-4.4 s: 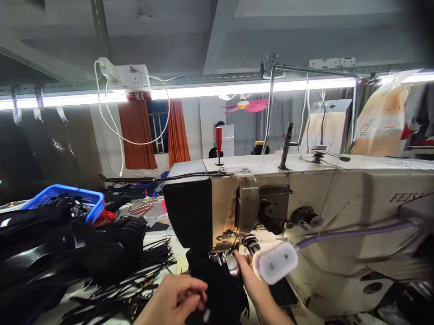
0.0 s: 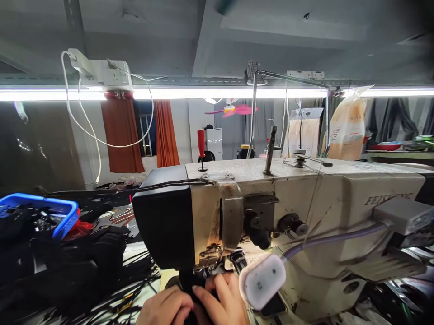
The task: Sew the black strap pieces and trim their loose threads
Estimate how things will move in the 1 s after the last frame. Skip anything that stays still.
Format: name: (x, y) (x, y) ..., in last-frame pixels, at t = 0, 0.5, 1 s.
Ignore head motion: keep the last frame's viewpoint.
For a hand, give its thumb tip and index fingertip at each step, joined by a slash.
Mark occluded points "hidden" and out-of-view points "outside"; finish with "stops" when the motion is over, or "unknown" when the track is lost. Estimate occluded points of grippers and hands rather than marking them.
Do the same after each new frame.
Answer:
black fabric piece with strap: (195, 296) (182, 302) (191, 305)

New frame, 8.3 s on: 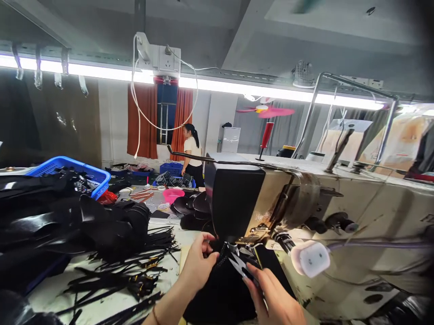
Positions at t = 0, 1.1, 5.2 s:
black fabric piece with strap: (224, 291) (224, 288) (211, 276)
metal thread snips: (243, 269) (231, 258) hidden
left hand: (216, 254)/(216, 243) (221, 256)/(222, 264) (204, 235)/(203, 235)
right hand: (247, 280)/(245, 266) (232, 264)/(234, 265) unknown

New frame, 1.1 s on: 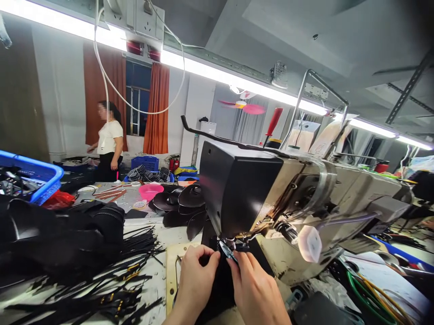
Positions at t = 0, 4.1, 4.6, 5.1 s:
black fabric piece with strap: (222, 284) (203, 273) (214, 277) (230, 283)
left hand: (217, 252)/(218, 259) (194, 231)/(191, 231) unknown

